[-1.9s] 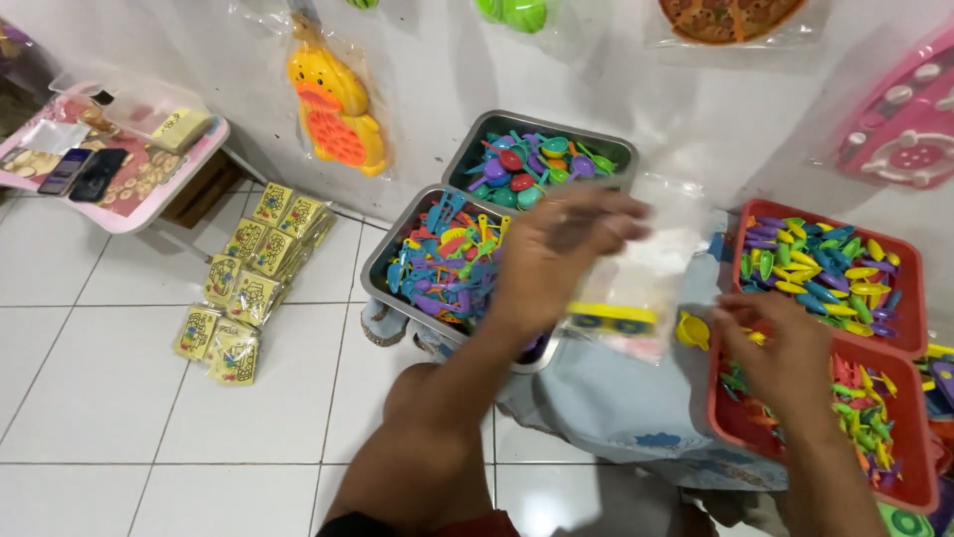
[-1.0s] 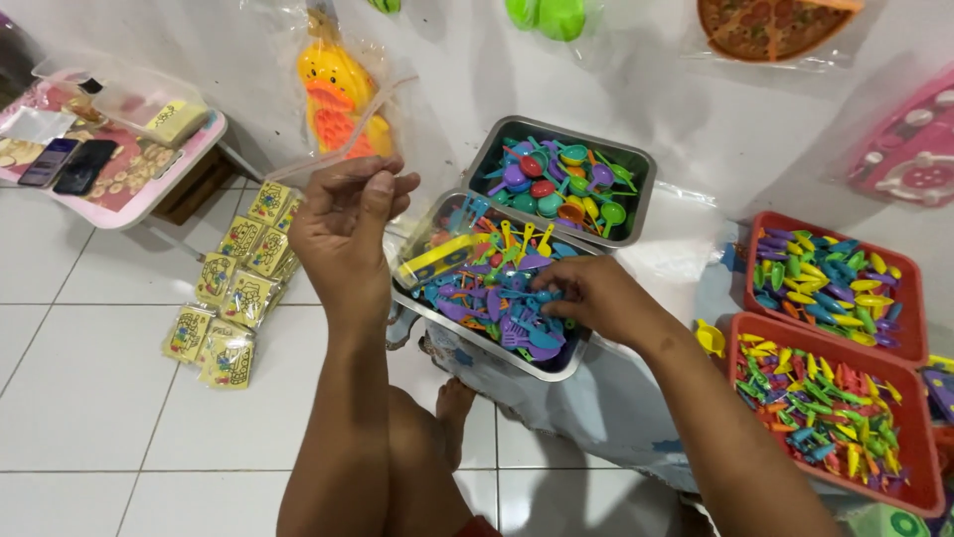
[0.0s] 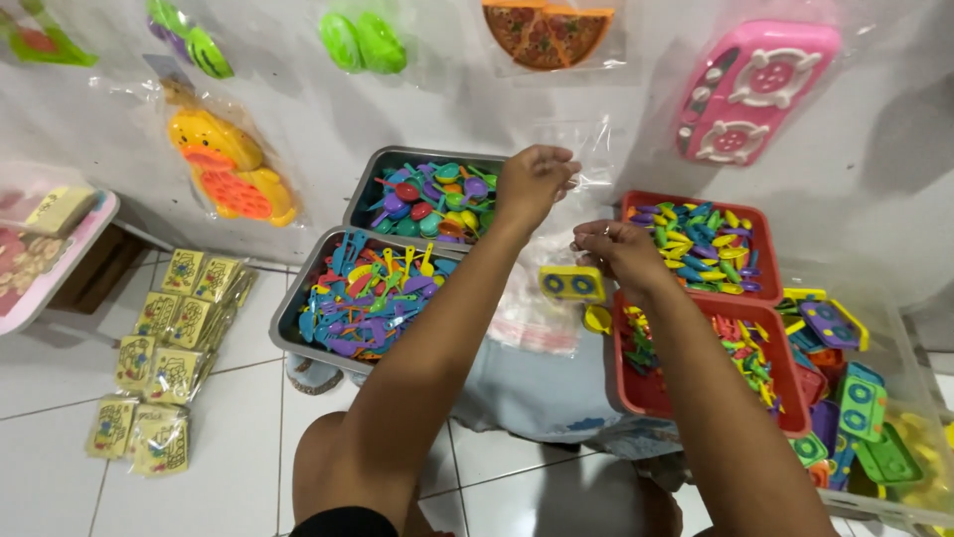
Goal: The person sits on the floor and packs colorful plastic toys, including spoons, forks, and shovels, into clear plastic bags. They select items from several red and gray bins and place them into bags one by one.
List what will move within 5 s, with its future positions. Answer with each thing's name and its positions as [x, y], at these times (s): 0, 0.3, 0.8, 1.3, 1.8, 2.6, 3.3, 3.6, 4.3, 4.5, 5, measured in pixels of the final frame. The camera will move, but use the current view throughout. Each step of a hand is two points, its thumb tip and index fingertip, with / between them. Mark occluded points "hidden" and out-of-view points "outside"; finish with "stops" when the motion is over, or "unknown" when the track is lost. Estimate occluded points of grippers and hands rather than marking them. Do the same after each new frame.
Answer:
clear plastic bag with yellow toy stove: [575, 224] [547, 257] stops
gray metal tray of toy utensils: [373, 298] [373, 298] [386, 309] [474, 295] [892, 345] [868, 388] [718, 372] [709, 363] [701, 354] stops
red tray of small colorful toys: [713, 358] [713, 358] [713, 358] [713, 358] [696, 362] [567, 372] [392, 311] [396, 308] [396, 308] [398, 306] [390, 303]
left hand: [575, 167]/[571, 152] [561, 204]/[529, 158] [297, 302]/[292, 292] [329, 298]/[346, 283] [630, 387]/[616, 389] [465, 398]/[458, 374] [306, 337]/[307, 332] [307, 327]/[312, 329] [307, 322]/[314, 322] [307, 318]/[316, 319] [334, 299]/[318, 276]
right hand: [579, 241]/[577, 232] [572, 250]/[591, 240] [466, 330]/[485, 336] [584, 321]/[589, 296] outside [894, 490]/[911, 427] [811, 401]/[811, 380] [804, 389]/[798, 372] [795, 373]/[790, 364] [794, 374]/[792, 368] [807, 348]/[836, 342]

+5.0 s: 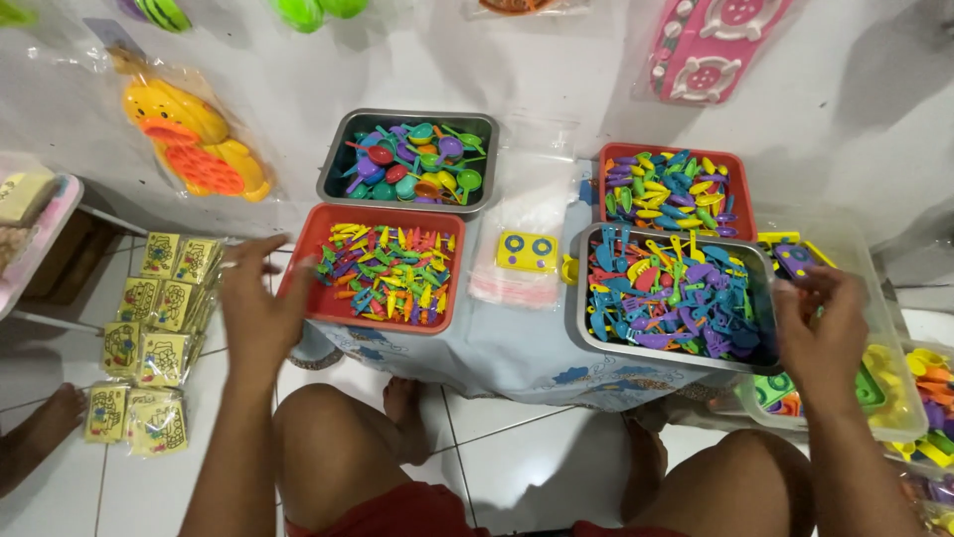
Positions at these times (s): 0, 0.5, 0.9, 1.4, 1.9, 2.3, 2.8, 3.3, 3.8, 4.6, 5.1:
clear plastic bag with yellow toy stove: [532, 209] [532, 209] [528, 196] [521, 182] [438, 215] [408, 184] [435, 176] [563, 215] [572, 229] [552, 232] [533, 233]
small yellow toy pot: [569, 270] [569, 270] [569, 270] [569, 270] [569, 270] [572, 265] [595, 238] [713, 198] [650, 195] [601, 203] [564, 215]
left hand: [310, 263]/[292, 241] [480, 225]/[483, 211] [474, 234]/[475, 221] [478, 231]/[468, 191] [493, 211]/[502, 194] [483, 210]/[499, 202] [506, 203]/[519, 193] [575, 239]/[583, 230] [585, 273]/[586, 265] [578, 266]/[587, 232] [567, 242]/[579, 223]
right hand: [774, 284]/[801, 276] [548, 193]/[583, 178] [557, 188]/[587, 175] [572, 171]/[598, 111] [583, 185]/[585, 128] [569, 257]/[584, 253] [596, 239]/[618, 232] [710, 227]/[759, 188] [651, 225]/[702, 192] [608, 212]/[628, 208] [577, 247]/[591, 215]

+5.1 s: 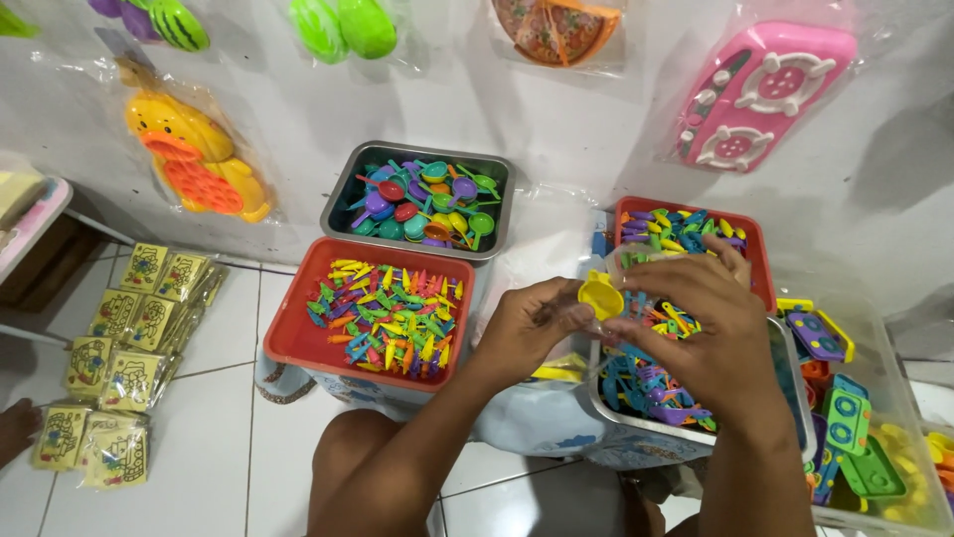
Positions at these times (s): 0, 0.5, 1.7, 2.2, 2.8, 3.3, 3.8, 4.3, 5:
clear plastic bag with yellow toy stove: [578, 331] [575, 330] [568, 327] [532, 296] [533, 303] [534, 303] [540, 305] [547, 304] [548, 310]
small yellow toy pot: [601, 297] [596, 293] [713, 270] [557, 317] stops
purple toy utensils: hidden hidden hidden hidden [684, 358] [684, 330] [690, 321] [644, 300] [625, 219]
left hand: [592, 313]/[603, 290] [586, 311]/[601, 294] [571, 304]/[580, 282] [507, 255]/[538, 255] [538, 253]/[565, 255] [541, 257]/[566, 260] [539, 258]/[564, 259] [547, 263]/[575, 266] [547, 280]/[586, 277]
right hand: [605, 323]/[622, 290] [610, 315]/[627, 282] [687, 263]/[697, 248] [602, 322]/[601, 306] [673, 366]/[664, 352] [705, 324]/[700, 316] [716, 321]/[727, 281] [665, 295]/[685, 277] [647, 209]/[671, 189]

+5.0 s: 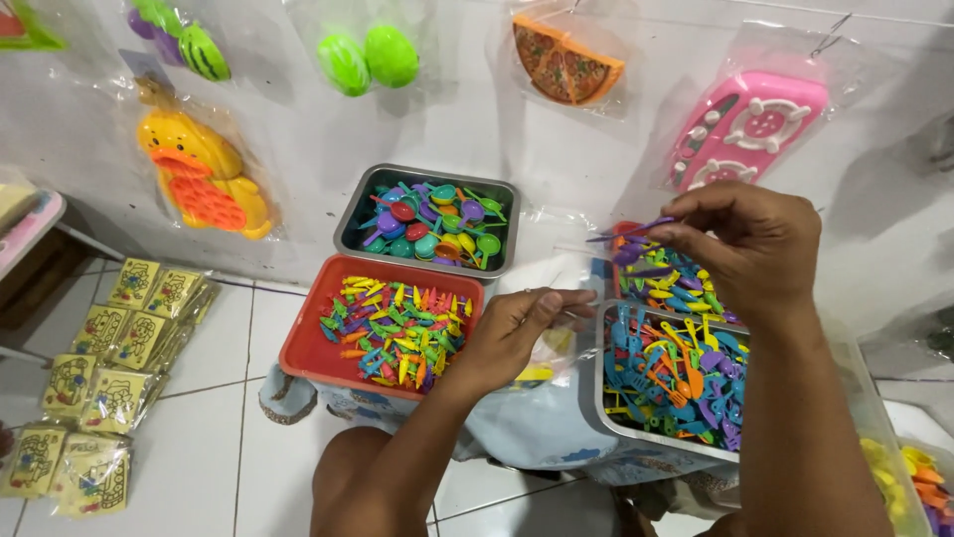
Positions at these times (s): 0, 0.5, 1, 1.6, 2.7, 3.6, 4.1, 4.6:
clear plastic bag with yellow toy stove: [559, 325] [555, 327] [551, 325] [548, 325] [554, 329] [569, 331] [553, 329] [606, 294]
purple toy utensils: [630, 242] [599, 271] [593, 265] [617, 237] [595, 289] [571, 347] [548, 360] [583, 336]
left hand: [559, 296]/[592, 295] [553, 293]/[588, 293] [550, 291]/[586, 289] [549, 288]/[589, 295] [559, 304]/[590, 298] [559, 297]/[589, 290] [561, 312]/[565, 254] [583, 356]/[591, 309]
right hand: [651, 233]/[672, 215] [614, 257]/[617, 231] [610, 255]/[618, 236] [647, 208]/[657, 198] [593, 255]/[586, 245] [603, 332]/[605, 311] [575, 353]/[578, 344] [608, 328]/[607, 320]

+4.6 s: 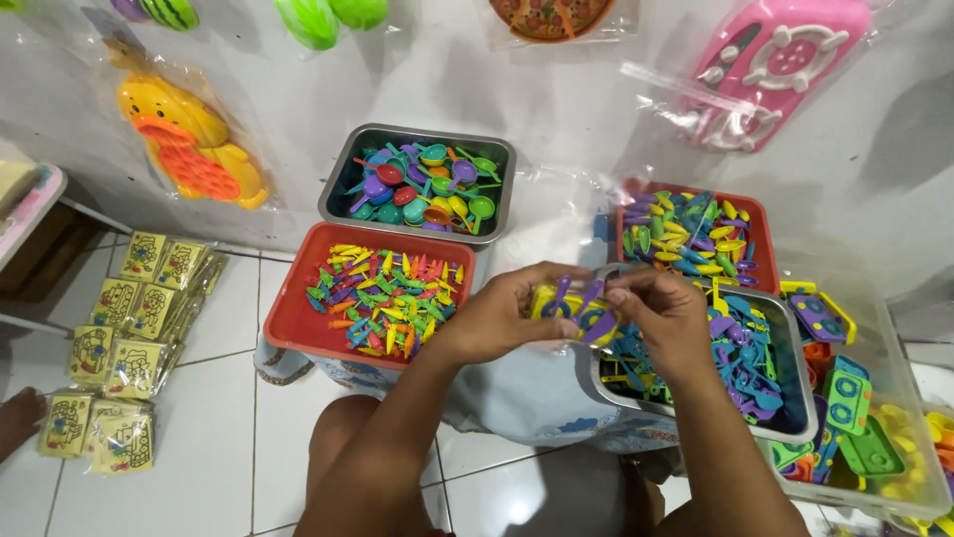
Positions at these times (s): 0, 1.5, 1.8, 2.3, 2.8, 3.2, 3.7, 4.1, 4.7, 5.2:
clear plastic bag with yellow toy stove: [604, 261] [579, 272] [575, 271] [562, 267] [575, 285] [579, 290] [523, 306] [514, 301] [497, 294] [495, 331]
purple toy utensils: [578, 306] [567, 302] [562, 296] [555, 295] [557, 312] [560, 314] [519, 345] [512, 340] [486, 333] [478, 377]
left hand: [576, 329]/[587, 278] [569, 299]/[570, 269] [565, 295]/[565, 265] [560, 292]/[557, 270] [567, 314]/[569, 283] [568, 313]/[570, 283] [533, 275]/[545, 238] [513, 257]/[528, 237] [491, 265]/[509, 245] [512, 271]/[526, 255]
right hand: [607, 297]/[606, 288] [576, 319]/[581, 278] [579, 313]/[599, 269] [568, 314]/[596, 267] [591, 296]/[597, 276] [596, 300]/[599, 289] [546, 329]/[547, 317] [547, 333]/[548, 320] [588, 294]/[581, 282] [568, 301]/[569, 283]

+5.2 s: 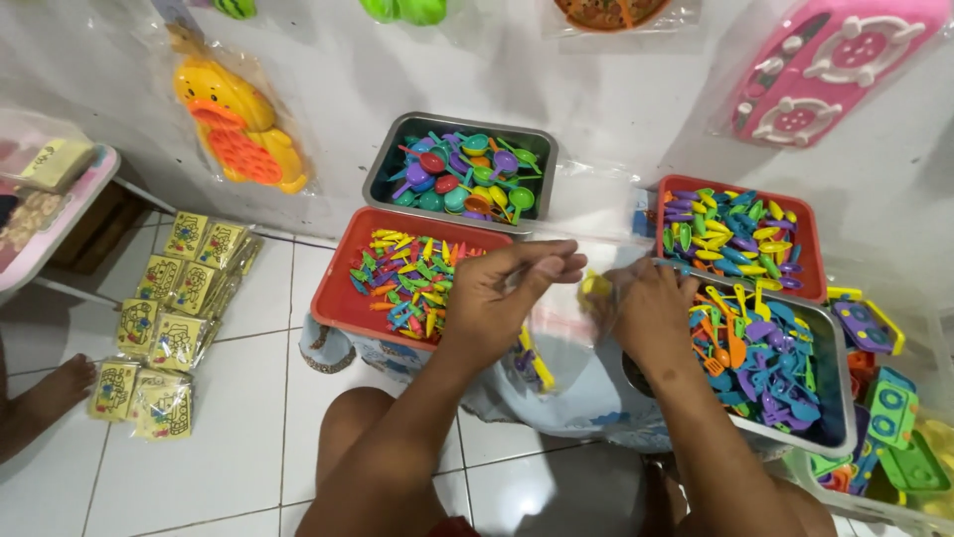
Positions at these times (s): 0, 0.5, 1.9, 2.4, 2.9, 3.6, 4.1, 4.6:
clear plastic bag with yellow toy stove: [544, 321] [603, 269] [600, 279] [586, 283] [571, 287] [592, 287] [630, 273] [654, 261]
small yellow toy pot: [595, 288] [728, 262] [657, 258] [631, 260] [608, 272] [569, 314] [627, 297] [634, 298]
purple toy utensils: [526, 365] hidden hidden hidden hidden hidden [598, 312] [596, 303]
left hand: [564, 263]/[578, 247] [612, 242]/[625, 225] [615, 264]/[620, 238] [601, 250]/[620, 228] [587, 240]/[607, 221] [613, 248]/[628, 232] [620, 335]/[623, 267] [623, 332]/[618, 298]
right hand: [605, 297]/[606, 279] [732, 257]/[759, 255] [673, 285]/[676, 244] [644, 278]/[657, 251] [612, 289]/[605, 247] [610, 303]/[686, 217] [626, 307]/[630, 283] [642, 306]/[634, 281]

